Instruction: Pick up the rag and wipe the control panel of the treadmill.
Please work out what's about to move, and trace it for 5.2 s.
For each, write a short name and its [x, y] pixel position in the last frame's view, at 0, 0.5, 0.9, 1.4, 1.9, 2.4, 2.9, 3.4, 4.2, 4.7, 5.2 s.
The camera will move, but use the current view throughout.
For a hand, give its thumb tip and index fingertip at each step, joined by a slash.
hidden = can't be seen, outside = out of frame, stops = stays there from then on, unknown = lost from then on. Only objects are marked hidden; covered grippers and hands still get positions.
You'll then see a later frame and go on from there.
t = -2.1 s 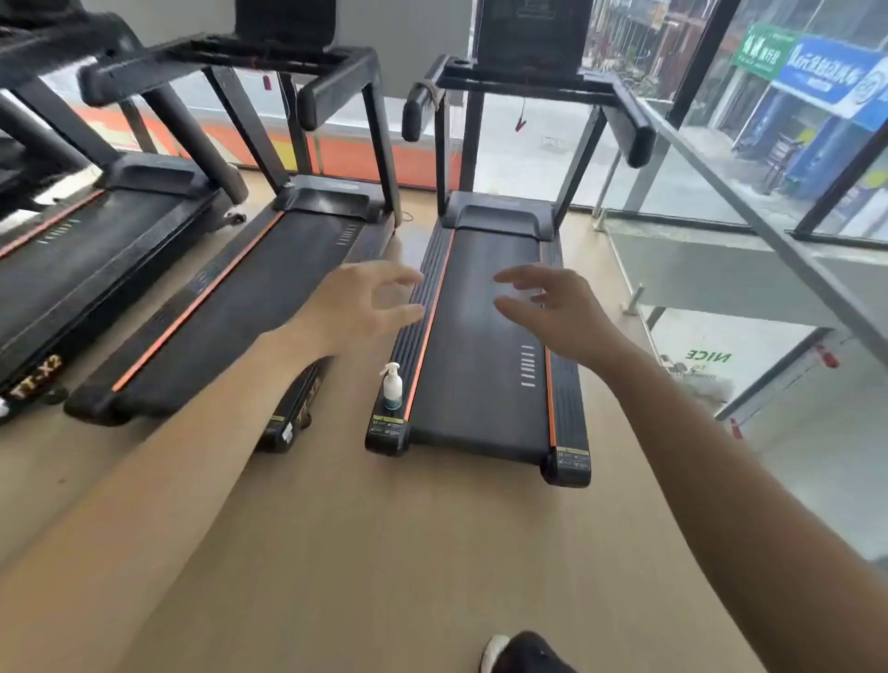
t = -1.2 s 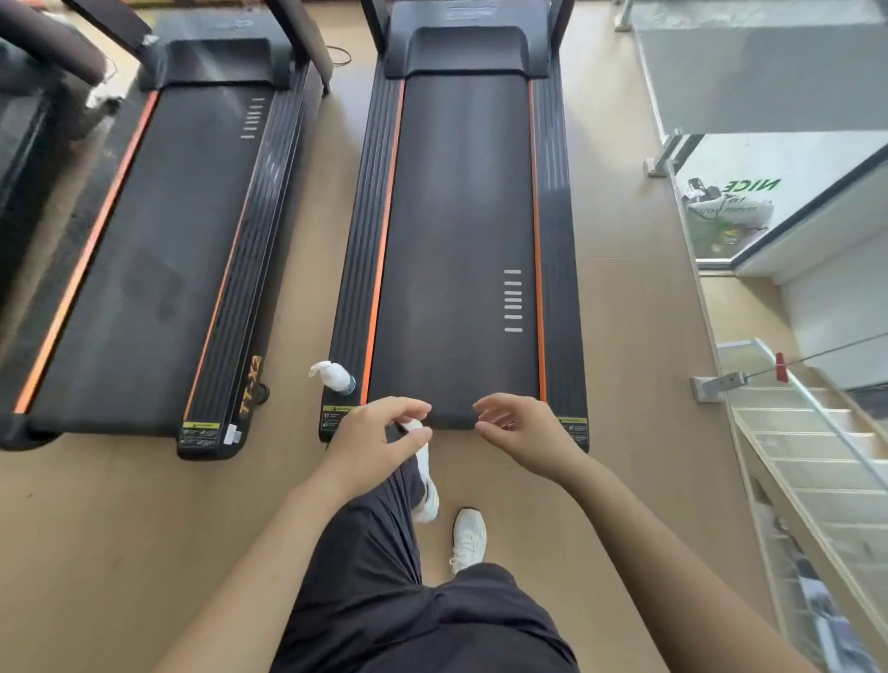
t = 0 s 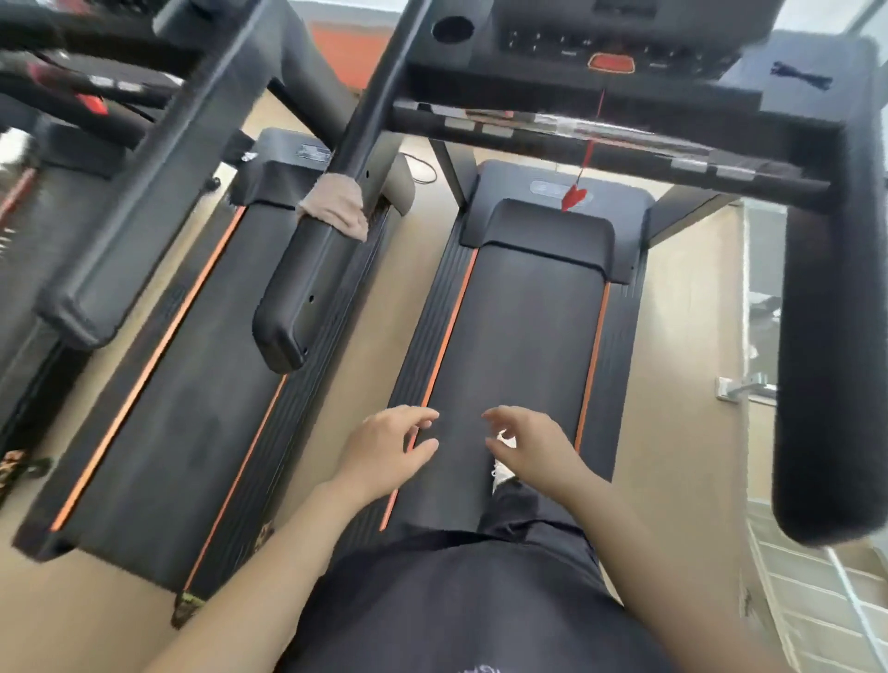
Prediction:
pink cleaning rag: [336, 204] [336, 204] [337, 202] [336, 159] [442, 38] outside outside outside outside outside outside
left hand: [435, 441]/[439, 416] [375, 242]/[367, 228] [334, 219]/[317, 198] [337, 143]/[333, 147] [428, 59]/[412, 48] outside outside outside outside outside outside
right hand: [489, 439]/[485, 419] [453, 254]/[443, 243] [372, 190]/[362, 179] [356, 165]/[354, 149] [454, 33]/[437, 16] outside outside outside outside outside outside

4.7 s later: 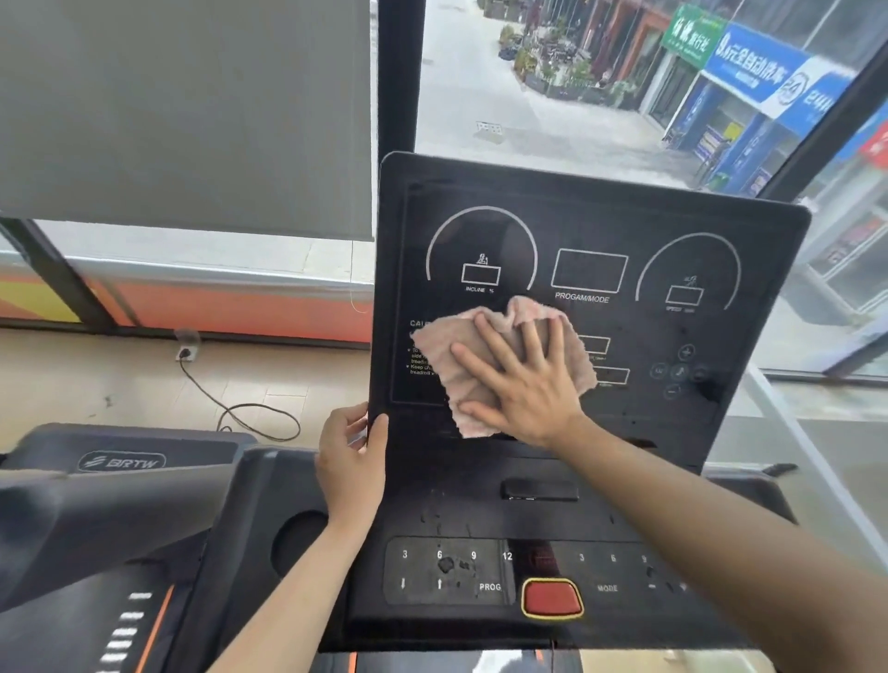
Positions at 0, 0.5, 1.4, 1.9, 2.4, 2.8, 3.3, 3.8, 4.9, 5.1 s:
pink cleaning rag: [502, 364] [538, 317] [570, 383] [666, 239] [617, 405] [640, 417] [672, 389] [752, 292] [604, 461] [547, 457]
left hand: [379, 421]/[369, 411] [438, 474]/[423, 427] [472, 481]/[468, 440] [473, 480]/[467, 441] [482, 479]/[469, 441] [608, 481]/[643, 446] [658, 412]/[696, 384] [741, 332]/[784, 297] [564, 500]/[594, 456] [513, 498]/[540, 453]
right hand: [465, 400]/[459, 339] [498, 334]/[504, 276] [530, 400]/[544, 344] [621, 239]/[669, 193] [569, 425]/[606, 370] [667, 440]/[643, 389] [667, 476]/[710, 432] [683, 487]/[711, 446] [658, 519]/[678, 490] [645, 514]/[674, 490]

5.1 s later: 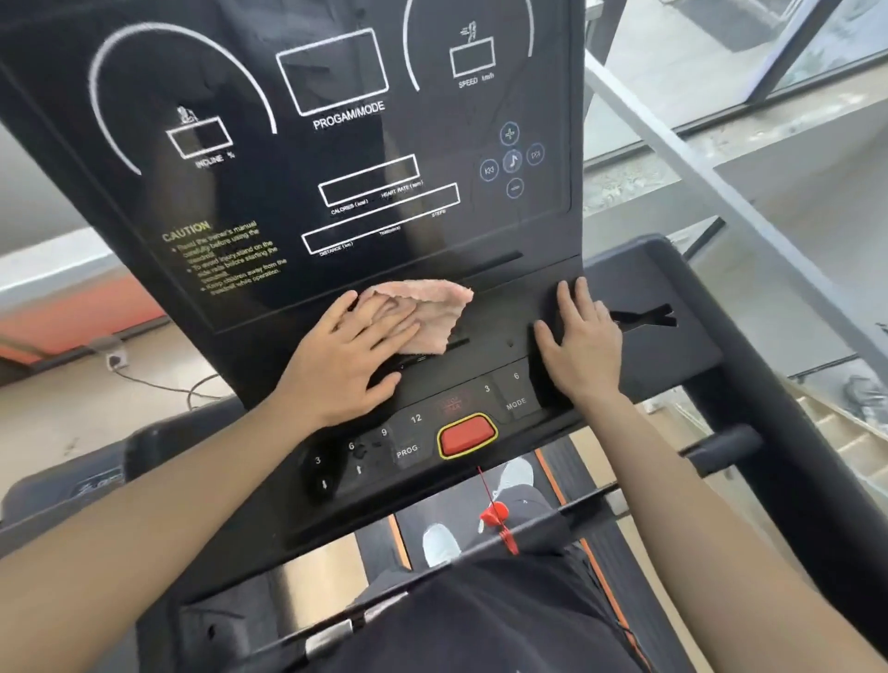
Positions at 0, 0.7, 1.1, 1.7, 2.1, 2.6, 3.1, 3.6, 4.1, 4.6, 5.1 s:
pink cleaning rag: [418, 314] [296, 407] [386, 367] [505, 326] [598, 305] [589, 306] [611, 345] [589, 344] [497, 386] [425, 415] [316, 493]
left hand: [398, 367]/[410, 313] [348, 451]/[311, 398] [465, 397]/[412, 342] [589, 364]/[538, 310] [639, 356]/[637, 303] [510, 417]/[482, 376] [508, 429]/[461, 379] [505, 433]/[461, 380] [391, 472]/[350, 421] [342, 526]/[273, 488] [263, 588]/[240, 534]
right hand: [539, 323]/[564, 288] [543, 335]/[564, 291] [547, 345]/[562, 301] [603, 361]/[604, 319] [641, 376]/[643, 341] [585, 346]/[566, 309] [625, 383]/[611, 329] [552, 414]/[576, 342] [463, 463]/[479, 385] [395, 500]/[402, 415] [333, 532]/[283, 518]

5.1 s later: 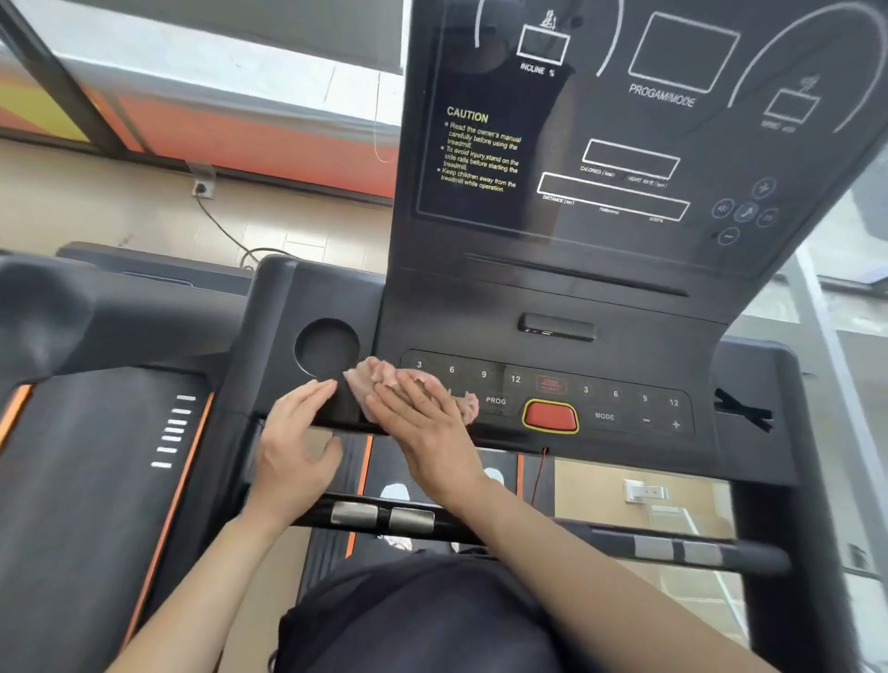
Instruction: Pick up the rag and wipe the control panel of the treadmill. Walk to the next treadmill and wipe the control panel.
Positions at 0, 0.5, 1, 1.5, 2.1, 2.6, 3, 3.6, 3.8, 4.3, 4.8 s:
pink cleaning rag: [405, 390] [456, 490] [417, 564] outside outside outside outside outside outside outside outside
left hand: [331, 439]/[332, 385] [422, 473]/[432, 459] [349, 572]/[366, 568] outside outside outside outside unknown
right hand: [400, 429]/[372, 394] [449, 457]/[457, 436] [441, 530]/[447, 548] outside outside outside outside outside outside outside outside

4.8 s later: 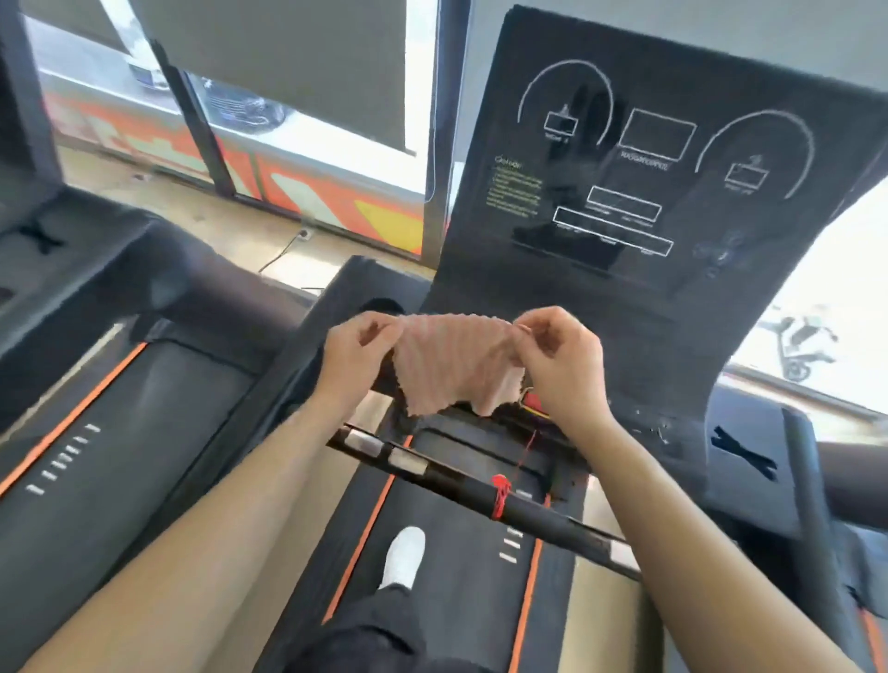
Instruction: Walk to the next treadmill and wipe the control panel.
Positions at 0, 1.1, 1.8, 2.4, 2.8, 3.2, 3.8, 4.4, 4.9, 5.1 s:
pink cleaning rag: [455, 361] [502, 234] [557, 85] [575, 194] [571, 229] [662, 94] [634, 206] [721, 117] [701, 232] [684, 266]
left hand: [397, 325]/[400, 325] [446, 213]/[448, 224] [449, 235]/[448, 225] [444, 242]/[444, 235] [444, 240]/[445, 231] [501, 273]/[504, 253] [517, 294]/[525, 274] stops
right hand: [516, 334]/[515, 331] [466, 255]/[452, 219] [514, 106]/[518, 50] [522, 218]/[553, 159] [527, 247]/[547, 196] [604, 109]/[649, 49] [585, 215]/[624, 168] [666, 122]/[718, 71] [662, 222]/[713, 199] [642, 262]/[692, 239]

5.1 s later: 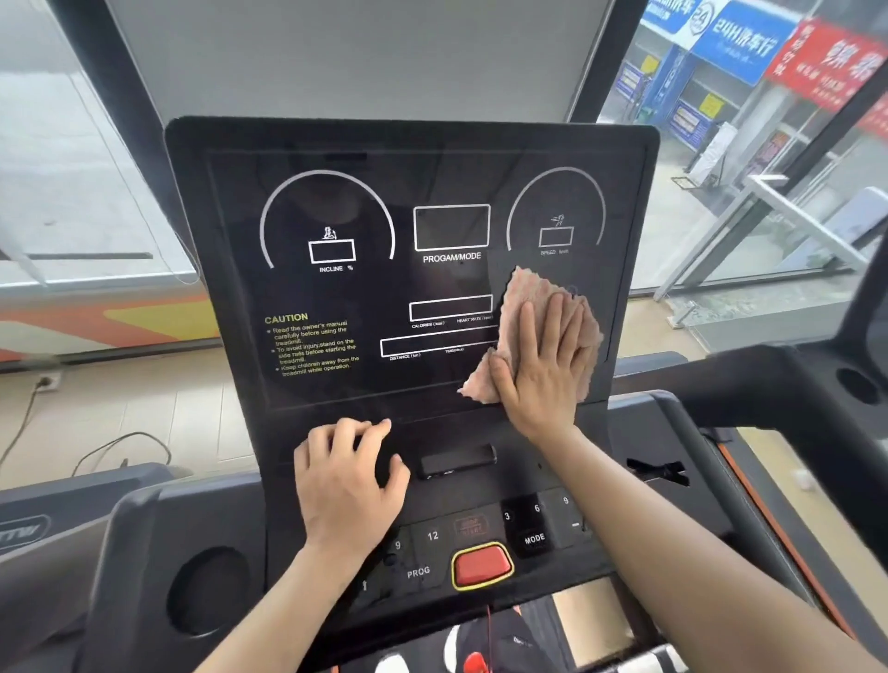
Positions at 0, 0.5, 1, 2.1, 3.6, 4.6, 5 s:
pink cleaning rag: [538, 340] [601, 185] [591, 340] [574, 416] [365, 510] [605, 471] [613, 476]
left hand: [389, 455]/[380, 427] [462, 466]/[457, 425] [450, 464]/[452, 437] [562, 426]/[602, 412] [361, 589]/[387, 515] [612, 541]/[624, 478] [537, 534]/[545, 479]
right hand: [498, 351]/[531, 305] [554, 188]/[597, 130] [565, 355]/[597, 310] [616, 477]/[617, 446] [574, 500]/[588, 467] [634, 579]/[641, 549] [616, 526]/[614, 488]

